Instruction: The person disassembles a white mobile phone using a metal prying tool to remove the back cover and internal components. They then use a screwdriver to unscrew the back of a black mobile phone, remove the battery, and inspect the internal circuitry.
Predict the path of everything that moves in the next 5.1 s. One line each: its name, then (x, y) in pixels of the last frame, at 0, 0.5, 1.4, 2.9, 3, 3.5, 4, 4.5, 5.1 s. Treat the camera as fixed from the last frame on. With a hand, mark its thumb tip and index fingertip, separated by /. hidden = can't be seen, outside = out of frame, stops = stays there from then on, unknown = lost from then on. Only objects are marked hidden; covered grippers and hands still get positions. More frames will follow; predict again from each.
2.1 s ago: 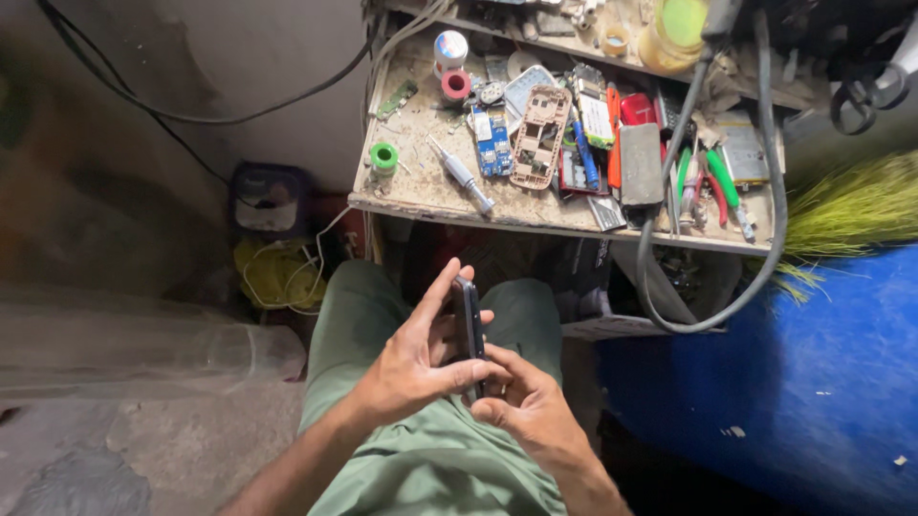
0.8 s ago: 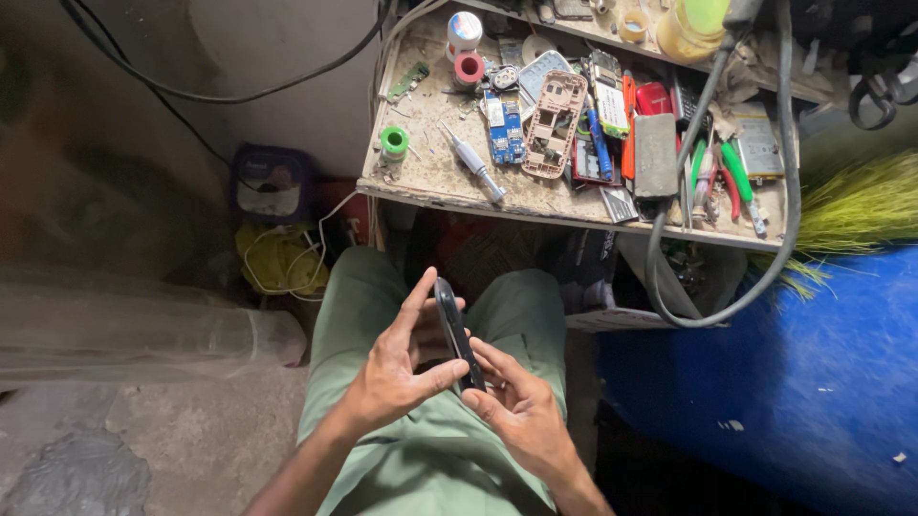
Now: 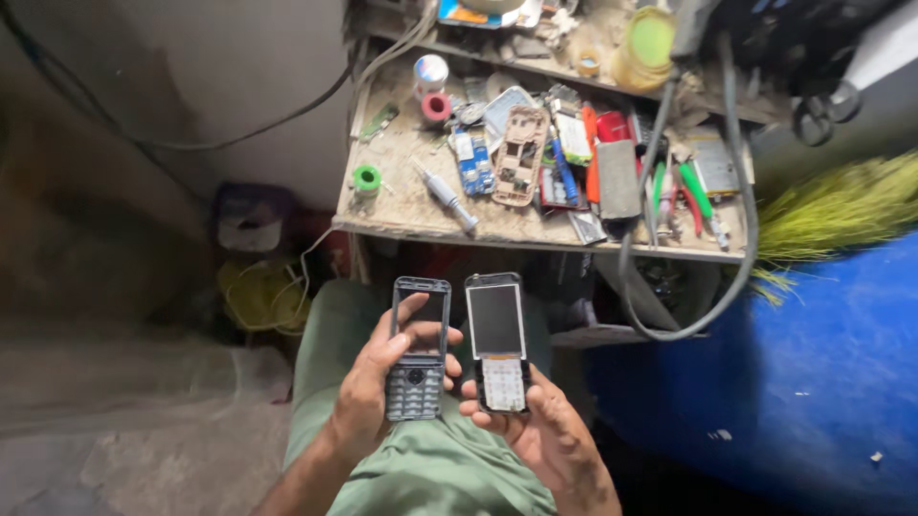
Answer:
black phone body with screen and white keypad board: (498, 341) (616, 332) (624, 330) (537, 323) (505, 326) (447, 339) (431, 346) (453, 345) (417, 359)
dark phone front cover with keypad: (417, 350) (578, 98) (576, 133) stops
metal tweezers: (650, 218) (650, 218) (650, 218) (650, 218) (650, 218) (650, 218) (650, 197) (621, 295) (606, 268)
left hand: (401, 335)/(427, 297) (524, 135)/(550, 76) (467, 395)/(479, 377) (445, 407)/(447, 383) (451, 355)/(467, 324) (410, 288)/(459, 281) (400, 294)/(452, 310) (425, 292)/(476, 315) (395, 309)/(433, 318)
right hand: (539, 390)/(493, 360) (657, 383)/(594, 354) (669, 376)/(605, 355) (586, 354)/(531, 347) (554, 354)/(502, 351) (654, 262)/(652, 259) (657, 218)/(666, 225) (602, 321)/(610, 290) (607, 256)/(606, 237)

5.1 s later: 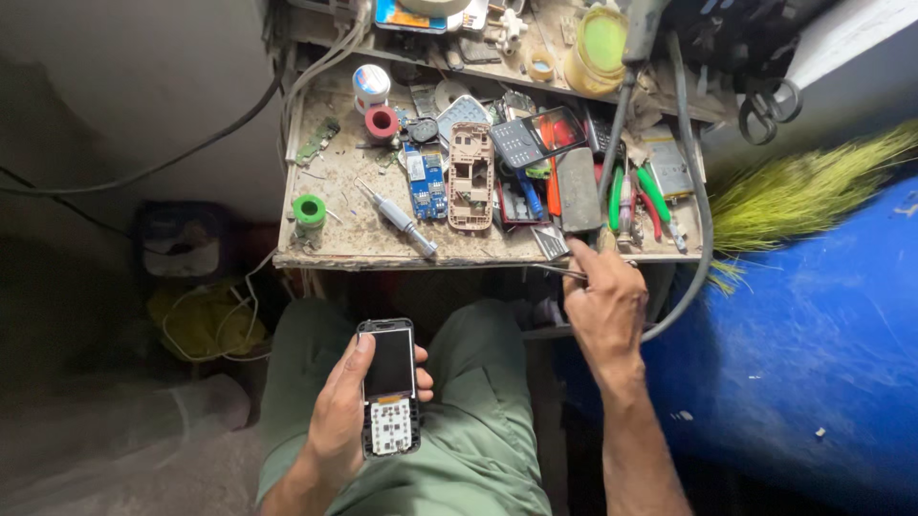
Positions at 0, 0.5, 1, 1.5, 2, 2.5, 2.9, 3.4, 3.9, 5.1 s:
black phone body with screen and white keypad board: (389, 387) (407, 377) (399, 376) (398, 362) (408, 355) (413, 356) (412, 349) (413, 352) (414, 356) (392, 344)
metal tweezers: (577, 274) (557, 353) (507, 365) (493, 391) (469, 357) (466, 353) (460, 355) stops
left hand: (360, 337)/(402, 339) (397, 336)/(420, 321) (410, 351)/(384, 298) (386, 325)/(374, 285) (414, 344)/(386, 295) (413, 390)/(424, 377) (398, 388)/(409, 390) (403, 398)/(397, 410) (395, 398)/(413, 382) (399, 381)/(418, 372)
right hand: (576, 259)/(573, 240) (563, 348)/(528, 345) (479, 371)/(484, 355) (463, 398)/(470, 387) (443, 389)/(433, 383) (447, 387)/(434, 381) (444, 385)/(425, 378) (438, 393)/(423, 382) (445, 398)/(435, 398) (440, 405)/(427, 374)

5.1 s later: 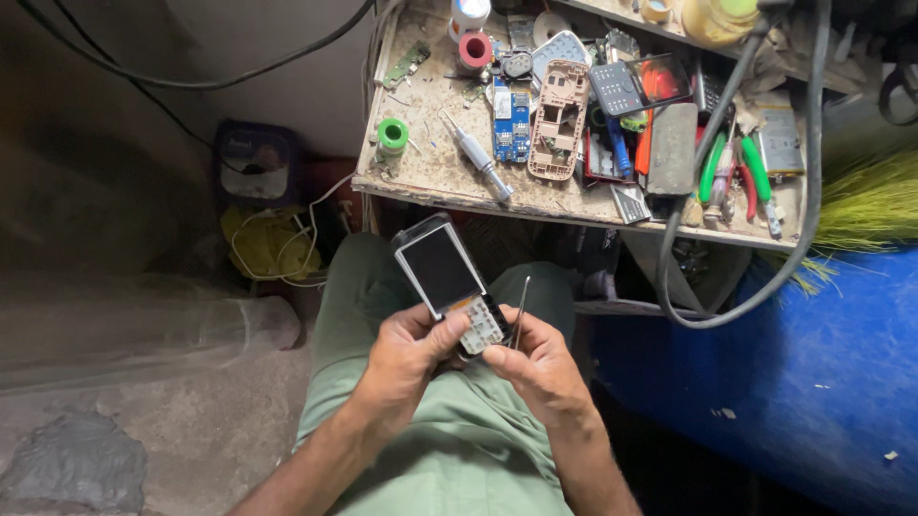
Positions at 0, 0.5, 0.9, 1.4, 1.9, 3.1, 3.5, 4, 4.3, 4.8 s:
black phone body with screen and white keypad board: (452, 287) (461, 335) (452, 339) (442, 348) (446, 352) (459, 406) (462, 420) (463, 392) (476, 324) (436, 336)
metal tweezers: (519, 314) (540, 297) (518, 297) (518, 306) (525, 310) (513, 320) (513, 329) (515, 317) (558, 298) (497, 350)
left hand: (456, 323)/(473, 318) (460, 406)/(429, 243) (476, 372)/(477, 303) (479, 362)/(461, 305) (481, 357)/(457, 308) (470, 374)/(472, 373) (471, 396)/(474, 390) (451, 347)/(469, 356) (440, 349)/(427, 299) (423, 315)/(421, 278)
right hand: (492, 353)/(481, 322) (520, 333)/(503, 319) (503, 333)/(487, 321) (494, 345)/(480, 326) (500, 344)/(486, 326) (499, 342)/(499, 352) (500, 357)/(496, 368) (499, 343)/(485, 338) (529, 321)/(521, 301) (466, 380)/(469, 351)

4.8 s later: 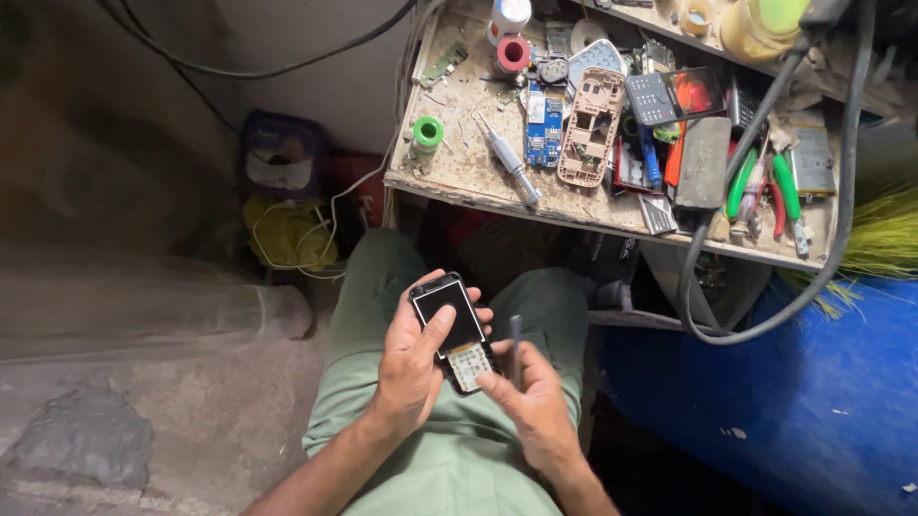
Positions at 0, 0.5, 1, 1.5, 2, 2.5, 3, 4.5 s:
black phone body with screen and white keypad board: (456, 333) (456, 351) (451, 341) (452, 346) (449, 340) (430, 319) (427, 321) (437, 324)
metal tweezers: (515, 351) (495, 329) (497, 389) (579, 321) (591, 304) (588, 195) (548, 273) (515, 354)
left hand: (446, 311)/(445, 275) (431, 298)/(461, 267) (412, 283)/(457, 261) (420, 285)/(468, 269) (419, 288)/(459, 268) (394, 267)/(439, 244) (392, 266)/(433, 240) (397, 273)/(443, 251)
right hand: (482, 379)/(486, 351) (477, 335)/(485, 293) (479, 418)/(493, 398) (594, 304)/(546, 321) (564, 315)/(562, 287) (579, 206)/(586, 197) (528, 291)/(541, 258) (484, 351)/(495, 337)

